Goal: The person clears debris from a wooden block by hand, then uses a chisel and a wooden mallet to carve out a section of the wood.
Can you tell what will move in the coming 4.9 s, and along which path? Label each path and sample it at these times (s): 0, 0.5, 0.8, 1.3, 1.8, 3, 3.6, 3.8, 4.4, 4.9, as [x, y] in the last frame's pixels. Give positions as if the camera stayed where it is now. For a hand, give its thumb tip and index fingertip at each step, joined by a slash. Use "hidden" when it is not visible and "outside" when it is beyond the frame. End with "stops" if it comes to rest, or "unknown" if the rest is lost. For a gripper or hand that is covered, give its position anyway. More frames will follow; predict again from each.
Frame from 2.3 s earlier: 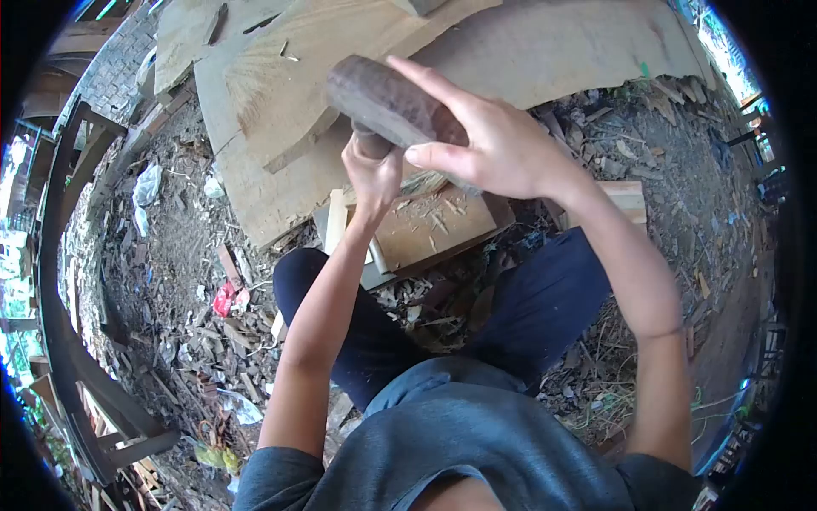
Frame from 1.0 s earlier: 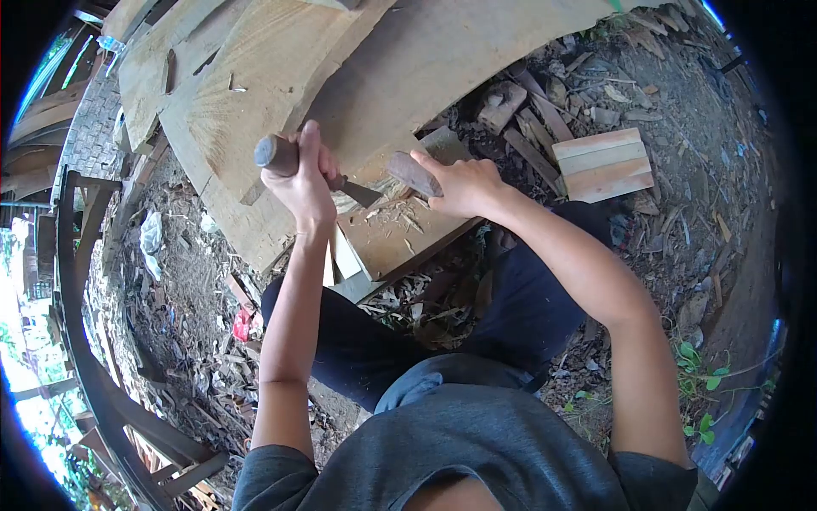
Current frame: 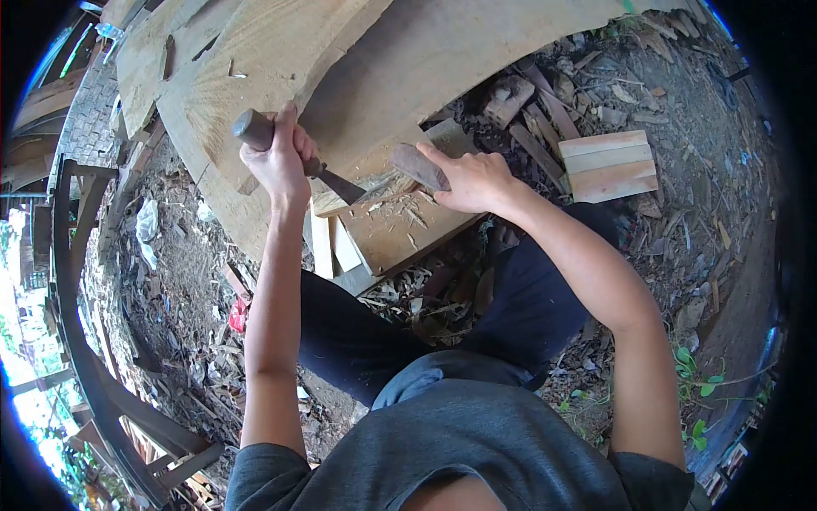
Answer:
wood-handled chisel: [301, 160] [302, 157] [301, 156] [304, 157] [306, 163] [305, 160] [305, 170] [310, 185] [309, 186] [342, 144]
dark wooden block mallet: [423, 168] [422, 168] [422, 169] [422, 168] [420, 159] [224, 133] [413, 179] [417, 183] [419, 184] [433, 130]
left hand: [290, 106]/[283, 128] [291, 102]/[285, 126] [292, 100]/[285, 121] [294, 103]/[289, 122] [304, 115]/[300, 129] [324, 138]/[316, 137] [334, 145]/[325, 159] [339, 163]/[322, 172] [320, 141]/[310, 156] [350, 89]/[343, 111]

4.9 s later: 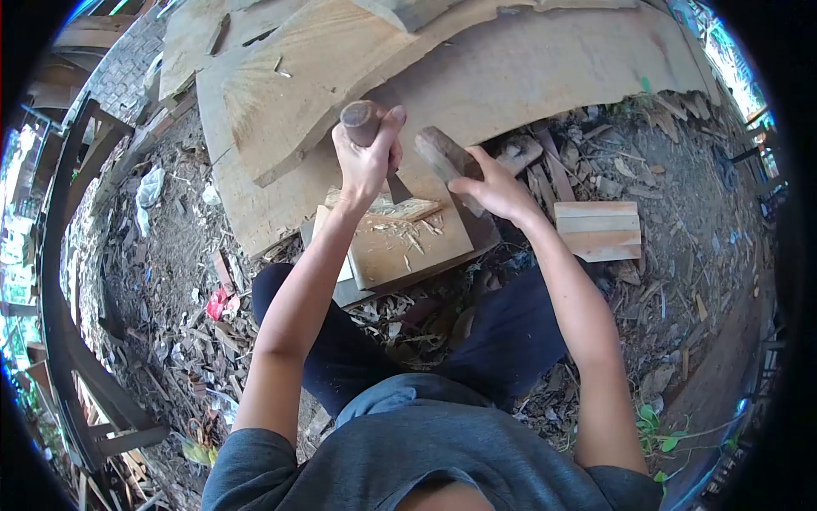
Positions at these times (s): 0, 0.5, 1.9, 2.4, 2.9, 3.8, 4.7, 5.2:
wood-handled chisel: [379, 156] [400, 155] [405, 133] [378, 127] [308, 177] [349, 149] [358, 149] [361, 134]
dark wooden block mallet: [451, 166] [459, 155] [411, 114] [442, 198] [432, 204] [430, 203] [431, 203] [415, 98]
small pale carved wood piece: [386, 208] [386, 208] [374, 204] [364, 208] [373, 206] stops
left hand: [398, 112]/[387, 128] [421, 121]/[414, 135] [439, 133]/[434, 128] [395, 106]/[385, 109] [278, 141]/[280, 158] [357, 103]/[354, 123] [370, 103]/[361, 124] [381, 110]/[370, 118]
right hand: [454, 184]/[463, 152] [469, 147]/[444, 158] [434, 147]/[439, 60] [456, 221]/[458, 166] [446, 231]/[441, 179] [445, 232]/[438, 179] [446, 232]/[438, 179] [414, 138]/[437, 63]

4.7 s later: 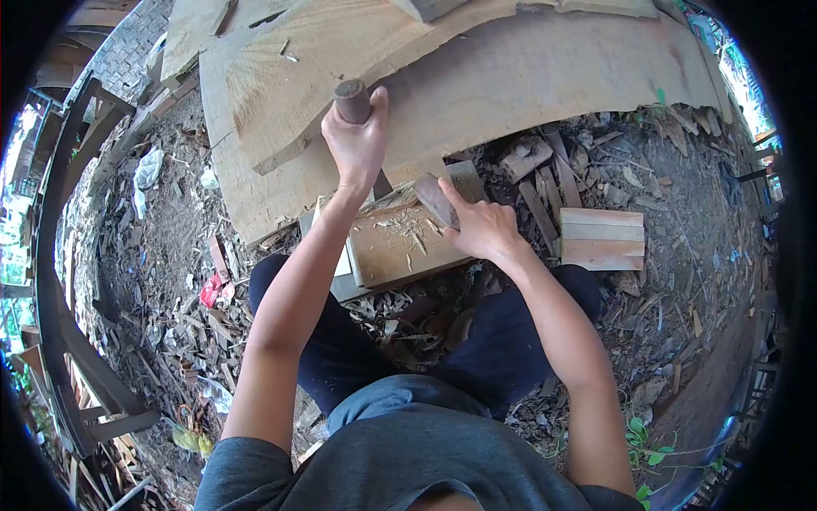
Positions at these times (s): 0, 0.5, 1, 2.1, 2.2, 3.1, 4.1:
wood-handled chisel: [365, 143] [370, 127] [362, 129] [366, 145] [360, 150] [370, 137] [376, 127]
dark wooden block mallet: [438, 203] [434, 94] [344, 63] [374, 103] [414, 115] [427, 196] [373, 92]
left hand: [381, 94]/[370, 116] [393, 103]/[380, 110] [385, 115]/[375, 108] [391, 126]/[383, 121] [385, 126]/[376, 128] [391, 91]/[378, 106] [409, 110]/[400, 106]
right hand: [452, 234]/[447, 178] [430, 140]/[461, 58] [372, 137]/[366, 46] [388, 151]/[383, 58] [409, 151]/[425, 78] [440, 226]/[433, 173] [385, 124]/[387, 29]

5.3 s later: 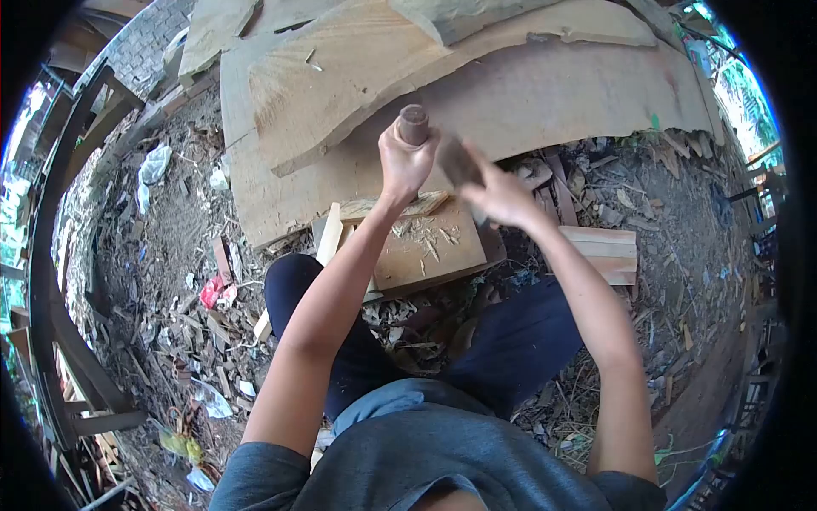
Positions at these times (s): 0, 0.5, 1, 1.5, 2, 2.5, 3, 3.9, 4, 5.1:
wood-handled chisel: [411, 141] [402, 167] [401, 146] [410, 143] [405, 146] [415, 146] [427, 144] [427, 156] [431, 148] [385, 147]
dark wooden block mallet: [461, 169] [451, 203] [453, 205] [452, 202] [458, 206] [459, 206] [509, 111] [457, 116] [480, 112] [454, 200]
left hand: [438, 128]/[426, 134] [432, 161]/[413, 161] [420, 103]/[407, 115] [430, 102]/[421, 117] [423, 107]/[415, 123] [443, 113]/[431, 129] [456, 123]/[440, 134] [465, 132]/[456, 136] [461, 133]/[453, 137] [406, 113]/[390, 120]
right hand: [461, 189]/[470, 140] [459, 231]/[460, 183] [460, 233]/[461, 184] [462, 229]/[462, 183] [459, 224]/[465, 180] [459, 222]/[466, 180] [501, 118]/[524, 88] [470, 137]/[484, 62] [478, 138]/[498, 69] [463, 227]/[465, 178]

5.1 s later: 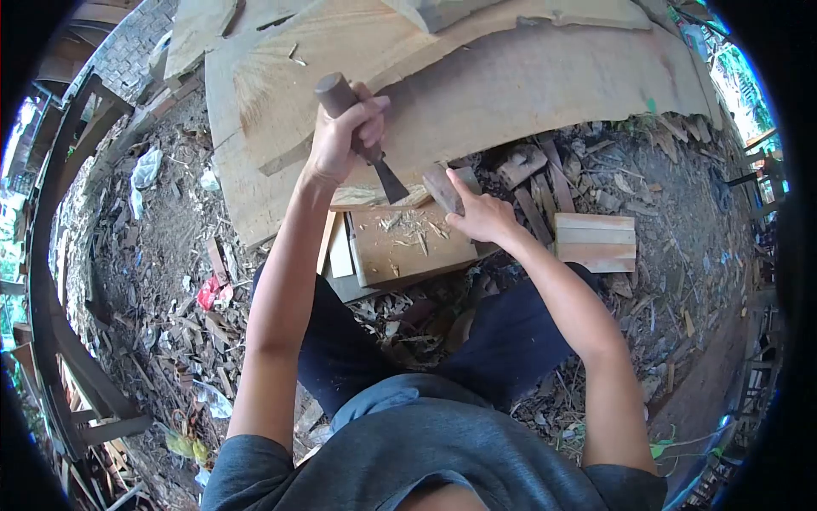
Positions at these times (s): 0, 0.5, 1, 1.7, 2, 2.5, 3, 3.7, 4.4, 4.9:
wood-handled chisel: [365, 142] [361, 138] [371, 134] [385, 139] [385, 137] [390, 135] [397, 134] [399, 135] [395, 140] [388, 162]
dark wooden block mallet: [444, 192] [445, 193] [438, 197] [438, 198] [437, 198] [438, 198] [438, 197] [486, 102] [422, 62] [447, 163]
left hand: [385, 106]/[369, 113] [377, 90]/[365, 108] [389, 87]/[379, 111] [404, 99]/[396, 115] [408, 97]/[398, 119] [419, 95]/[406, 119] [427, 98]/[414, 121] [426, 113]/[414, 119] [417, 118]/[408, 120] [415, 145]/[404, 157]
right hand: [454, 219]/[455, 168] [456, 221]/[454, 170] [451, 226]/[448, 176] [451, 226]/[448, 176] [452, 226]/[449, 176] [452, 225]/[449, 176] [452, 224]/[449, 176] [483, 127]/[511, 76] [432, 120]/[438, 41] [445, 182]/[464, 132]

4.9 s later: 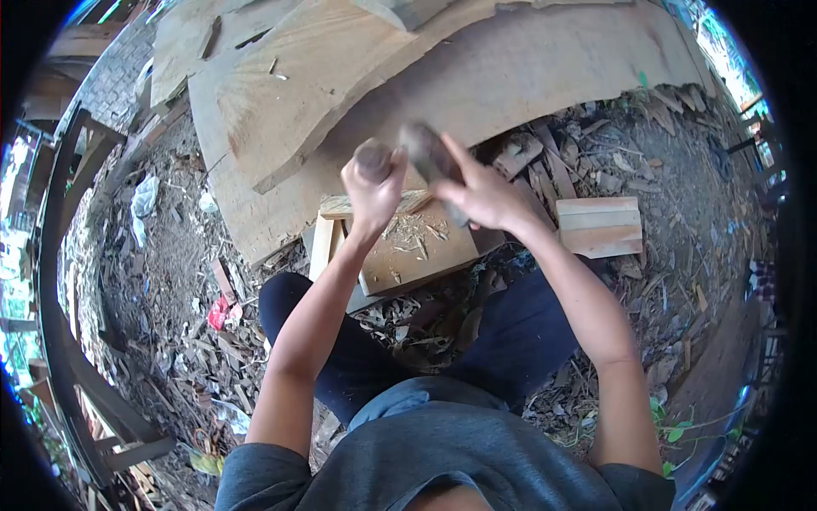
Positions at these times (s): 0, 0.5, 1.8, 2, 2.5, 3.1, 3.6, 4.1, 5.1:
wood-handled chisel: [374, 172] [349, 183] [388, 143] [389, 143] [394, 146] [357, 174] [326, 199] [301, 221] [348, 135]
dark wooden block mallet: [435, 166] [438, 216] [439, 215] [439, 216] [483, 59] [444, 134] [433, 204] [449, 191] [459, 168]
left hand: [400, 152]/[390, 166] [341, 142]/[336, 167] [402, 98]/[394, 122] [404, 101]/[394, 122] [416, 117]/[405, 124] [348, 140]/[346, 145] [48, 376]/[48, 372] [297, 220]/[308, 198] [389, 121]/[376, 119]
right hand: [434, 187]/[449, 132] [453, 242]/[450, 196] [454, 242]/[450, 194] [454, 242]/[450, 195] [452, 74]/outside [440, 168]/[457, 120] [449, 232]/[444, 184] [459, 220]/[461, 170] [468, 199]/[474, 147]

